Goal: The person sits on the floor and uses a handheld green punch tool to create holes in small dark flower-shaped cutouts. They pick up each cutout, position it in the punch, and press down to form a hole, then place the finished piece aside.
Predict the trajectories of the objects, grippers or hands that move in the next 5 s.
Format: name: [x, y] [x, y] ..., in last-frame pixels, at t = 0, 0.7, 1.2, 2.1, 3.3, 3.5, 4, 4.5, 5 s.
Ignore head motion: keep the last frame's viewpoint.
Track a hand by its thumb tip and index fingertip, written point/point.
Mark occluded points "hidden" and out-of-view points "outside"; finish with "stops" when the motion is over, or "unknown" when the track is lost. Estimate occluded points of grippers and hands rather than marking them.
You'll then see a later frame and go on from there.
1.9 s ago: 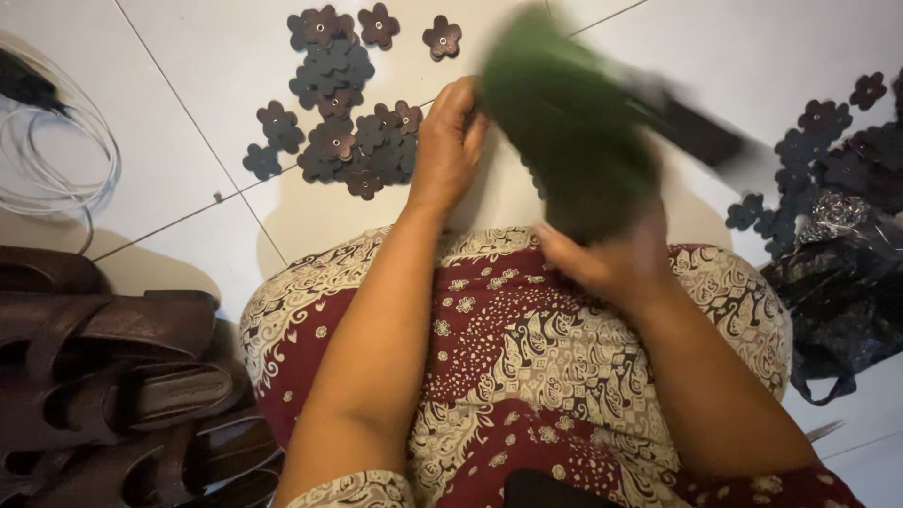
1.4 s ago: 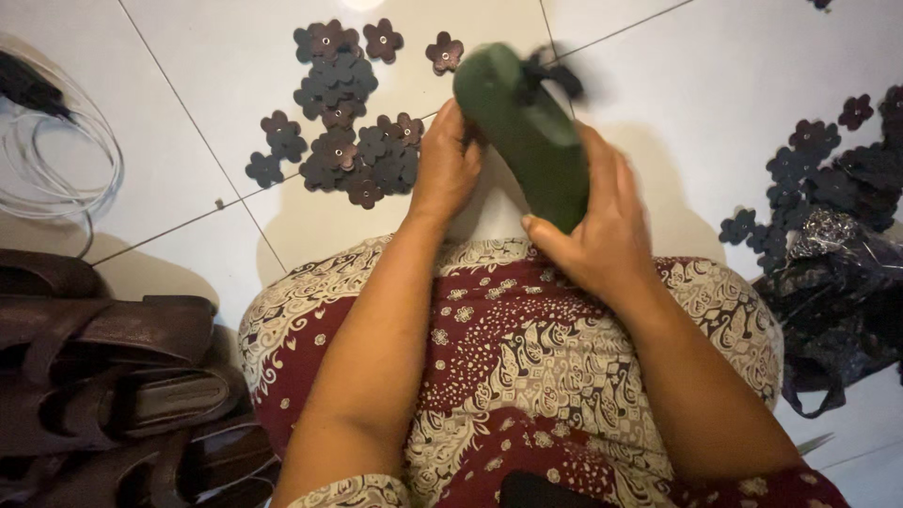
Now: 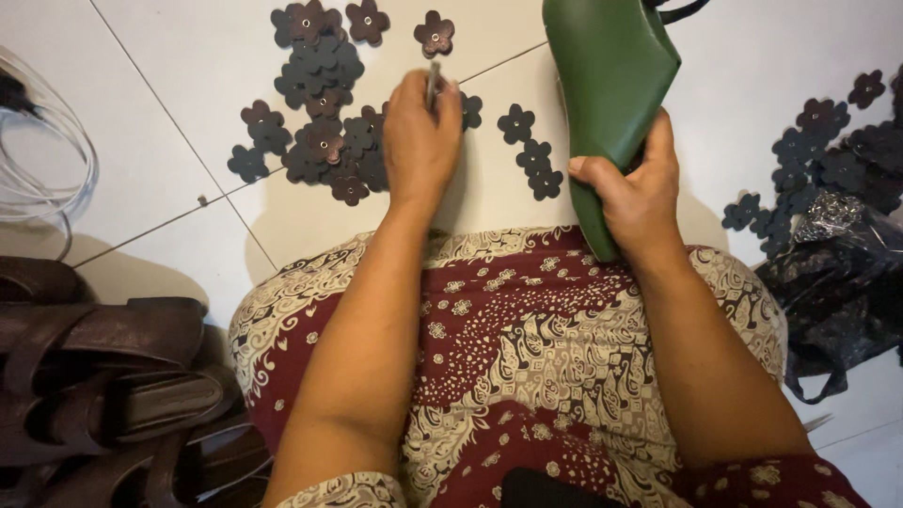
green plastic shoe last: [610, 96] [569, 131] [551, 150] [617, 120] [646, 111] [660, 112] [661, 124] [654, 104] [640, 102]
metal punch rod: [433, 85] [395, 70] [409, 67] [464, 104] [479, 90] [491, 102] [465, 107] [517, 127] [401, 45]
dark flower cutout: [467, 110] [467, 110] [467, 110] [467, 110] [507, 117] [513, 128] [508, 136] [544, 147] [527, 124]
dark flower cutout: [435, 32] [435, 32] [435, 32] [435, 32] [435, 32] [435, 32] [435, 32] [435, 32] [443, 55]
left hand: [451, 86]/[438, 95] [415, 79]/[403, 51] [423, 76]/[414, 43] [481, 122]/[462, 119] [502, 119]/[475, 91] [503, 127]/[489, 101] [498, 131]/[478, 112] [547, 153]/[522, 133] [435, 64]/[405, 50]
right hand: [583, 162]/[615, 107] [564, 210]/[615, 127] [567, 218]/[592, 134] [597, 187]/[651, 116] [615, 180]/[670, 110] [624, 176]/[678, 107] [621, 179]/[670, 122] [616, 170]/[658, 119] [604, 159]/[648, 106]

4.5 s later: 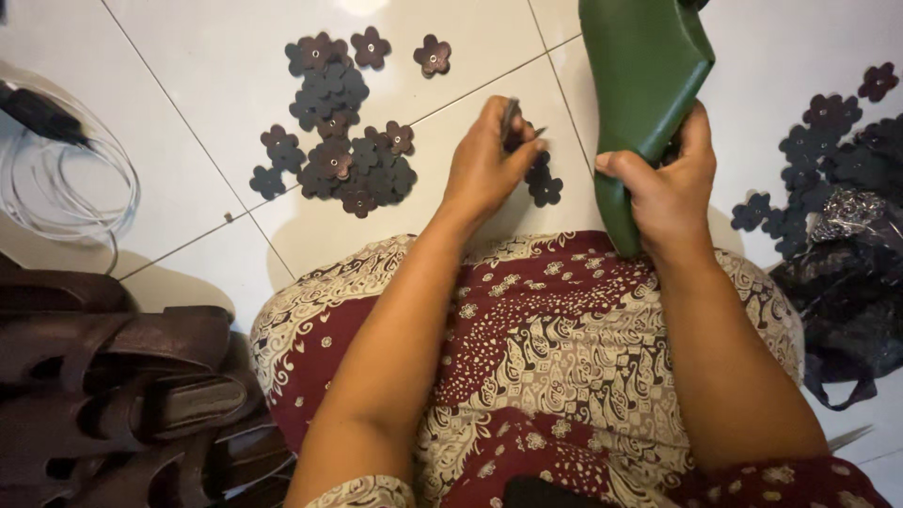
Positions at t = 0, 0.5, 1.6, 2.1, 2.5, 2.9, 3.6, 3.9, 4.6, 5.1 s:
green plastic shoe last: [642, 87] [629, 87] [598, 100] [585, 115] [585, 114] [592, 110] [585, 104] [578, 102] [562, 68] [564, 63]
metal punch rod: [509, 121] [394, 50] [382, 113] [417, 101] [421, 98] [431, 92] [433, 85] [410, 65] [373, 63] [383, 39]
dark flower cutout: [531, 138] [511, 117] stops
dark flower cutout: [432, 55] [421, 53] [459, 122] [459, 122] [459, 122] [459, 122] [463, 114] [431, 64] stops
left hand: [541, 146]/[515, 128] [428, 66]/[398, 54] [403, 107]/[380, 89] [424, 94]/[410, 80] [428, 90]/[416, 78] [438, 84]/[428, 68] [465, 117]/[434, 97] [447, 82]/[412, 68] [388, 64]/[365, 29] [395, 38]/[378, 15]
right hand: [607, 158]/[649, 103] [594, 147]/[638, 90] [581, 148]/[596, 109] [570, 165]/[596, 115] [569, 164]/[595, 112] [571, 158]/[602, 102] [568, 160]/[596, 107] [560, 163]/[590, 107] [552, 139]/[605, 33] [545, 120]/[606, 32]

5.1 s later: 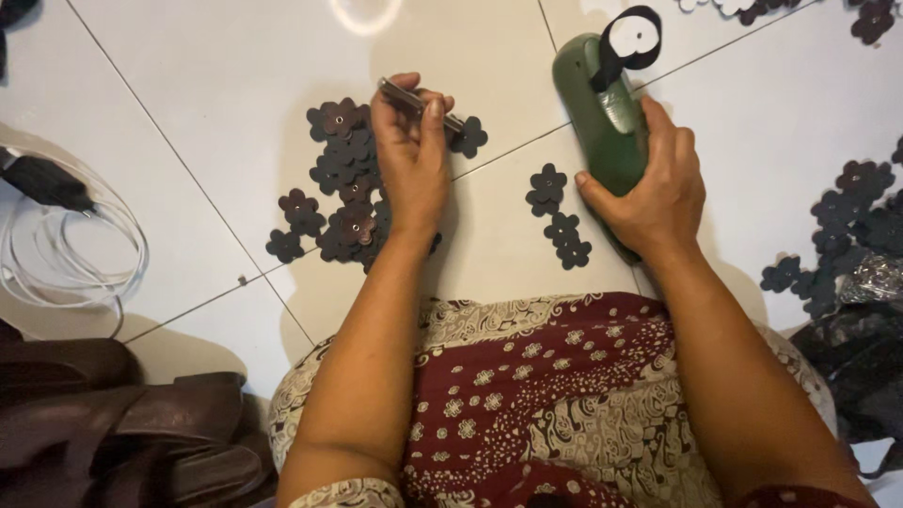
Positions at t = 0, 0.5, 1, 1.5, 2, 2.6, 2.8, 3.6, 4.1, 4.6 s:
green plastic shoe last: [604, 127] [610, 120] [610, 123] [608, 123] [596, 120] [581, 159] [523, 157] [638, 105] [637, 98] [631, 103]
metal punch rod: [422, 107] [427, 103] [429, 107] [448, 110] [476, 127] [484, 123] [494, 134] [534, 172] [386, 86] [466, 125]
dark flower cutout: [468, 137] [468, 137] [468, 137] [468, 137] hidden hidden hidden [534, 205] [509, 204] [509, 204]
dark flower cutout: [398, 114] [398, 114] [398, 114] [398, 114] [398, 114] [398, 114] [398, 114] [398, 114] [415, 110] [462, 112]
left hand: [435, 107]/[417, 83] [443, 107]/[425, 79] [446, 110]/[430, 82] [468, 121]/[461, 99] [476, 139]/[480, 123] [477, 141]/[484, 118] [475, 140]/[486, 108] [539, 176]/[530, 165] [411, 108]/[377, 89] [468, 136]/[456, 117]
right hand: [582, 181]/[650, 101] [584, 175]/[658, 96] [584, 176]/[657, 102] [584, 175]/[657, 101] [581, 186]/[649, 93] [538, 259]/[580, 165] [533, 242]/[578, 150] [604, 156]/[682, 85] [604, 150]/[683, 91] [597, 159]/[672, 89]

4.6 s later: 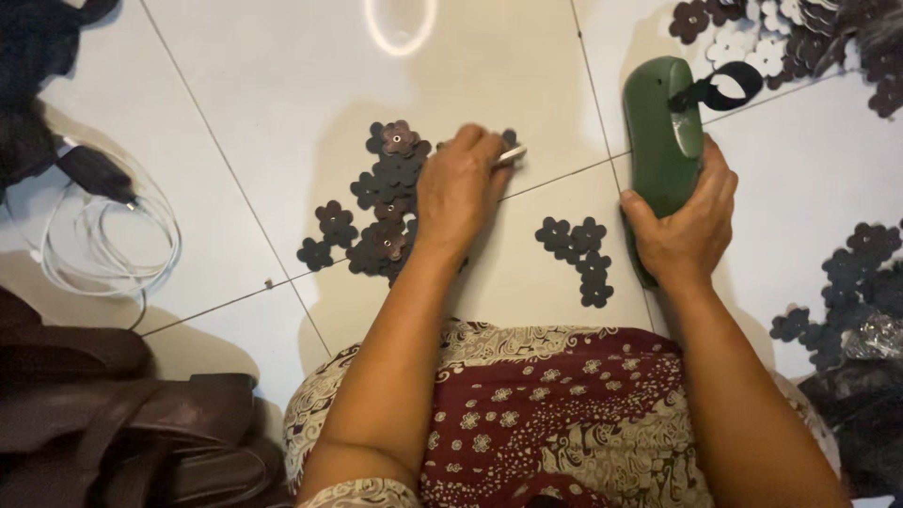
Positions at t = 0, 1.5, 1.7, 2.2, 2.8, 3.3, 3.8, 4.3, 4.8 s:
green plastic shoe last: [663, 148] [658, 148] [656, 146] [652, 144] [744, 190] [563, 177] [692, 147] [681, 146] [675, 146]
metal punch rod: [508, 157] [464, 121] [466, 120] [485, 125] [514, 134] [492, 122] [470, 110] [516, 146] [500, 148]
dark flower cutout: [504, 144] [500, 152] [500, 152] [500, 152] [500, 152] [500, 152] [500, 152] [521, 167] [511, 168]
left hand: [508, 167]/[499, 148] [475, 127]/[465, 98] [477, 128]/[466, 99] [496, 142]/[497, 117] [510, 151]/[512, 129] [514, 147]/[516, 118] [476, 122]/[466, 101] [526, 171]/[512, 148] [509, 165]/[495, 160]
right hand: [626, 197]/[703, 139] [622, 199]/[705, 144] [621, 198]/[704, 144] [620, 199]/[699, 139] [598, 276]/[636, 200] [561, 262]/[613, 180] [656, 197]/[719, 150] [642, 193]/[720, 143] [637, 194]/[715, 148]

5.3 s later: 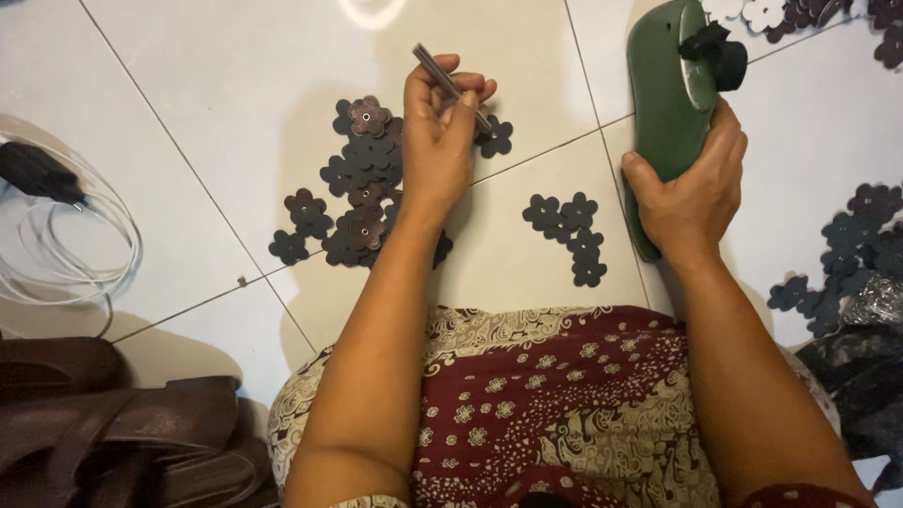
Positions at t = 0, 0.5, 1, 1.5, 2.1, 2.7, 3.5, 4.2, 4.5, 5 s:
metal punch rod: [453, 89] [456, 97] [477, 103] [512, 125] [457, 92] [499, 144] [446, 161] [452, 108] [451, 92] [485, 139]
dark flower cutout: hidden hidden hidden hidden hidden hidden [438, 179] [490, 143] stops
left hand: [469, 98]/[455, 65] [475, 105]/[461, 76] [494, 119]/[489, 98] [510, 129]/[514, 109] [481, 111]/[483, 99] [486, 152]/[481, 153] [430, 173]/[424, 170] [468, 123]/[458, 115] [459, 108]/[457, 61] [495, 149]/[493, 123]
right hand: [630, 160]/[711, 104] [629, 162]/[713, 102] [629, 158]/[713, 100] [627, 181]/[703, 101] [616, 193]/[645, 136] [642, 155]/[721, 94] stops

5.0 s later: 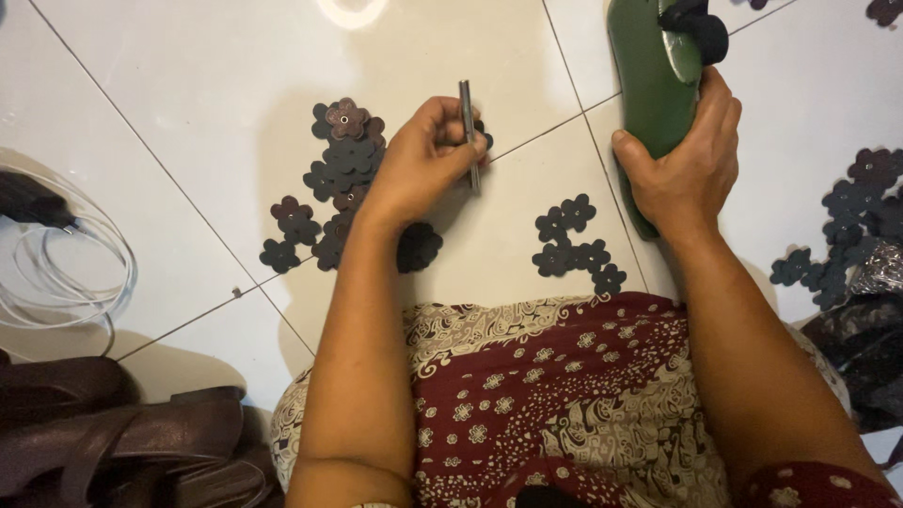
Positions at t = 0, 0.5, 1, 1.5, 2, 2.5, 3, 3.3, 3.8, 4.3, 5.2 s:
green plastic shoe last: [655, 85] [657, 86] [660, 87] [662, 86] [658, 83] [650, 82] [669, 166] [599, 137] [658, 70] [653, 76] [647, 80]
metal punch rod: [470, 135] [403, 78] [414, 82] [418, 82] [433, 84] [464, 97] [479, 98] [486, 92] [407, 67] [529, 139] [430, 91]
dark flower cutout: [477, 137] [466, 110] stops
dark flower cutout: [346, 119] [346, 119] [346, 119] [346, 119] [346, 119] [346, 119] [346, 119] [346, 119] [346, 119] [346, 119] [439, 99]
left hand: [480, 145]/[477, 118] [420, 85]/[398, 60] [434, 88]/[410, 58] [437, 87]/[413, 57] [454, 93]/[441, 70] [469, 110]/[466, 85] [474, 111]/[475, 93] [479, 110]/[480, 88] [416, 88]/[417, 67] [520, 142]/[524, 120] [436, 101]/[429, 79]
right hand: [627, 142]/[709, 77] [628, 140]/[709, 74] [631, 140]/[711, 72] [634, 143]/[713, 73] [629, 140]/[711, 72] [617, 142]/[694, 67] [552, 241]/[614, 128] [545, 240]/[608, 117] [625, 140]/[691, 65] [620, 130]/[696, 54] [617, 136]/[696, 62]

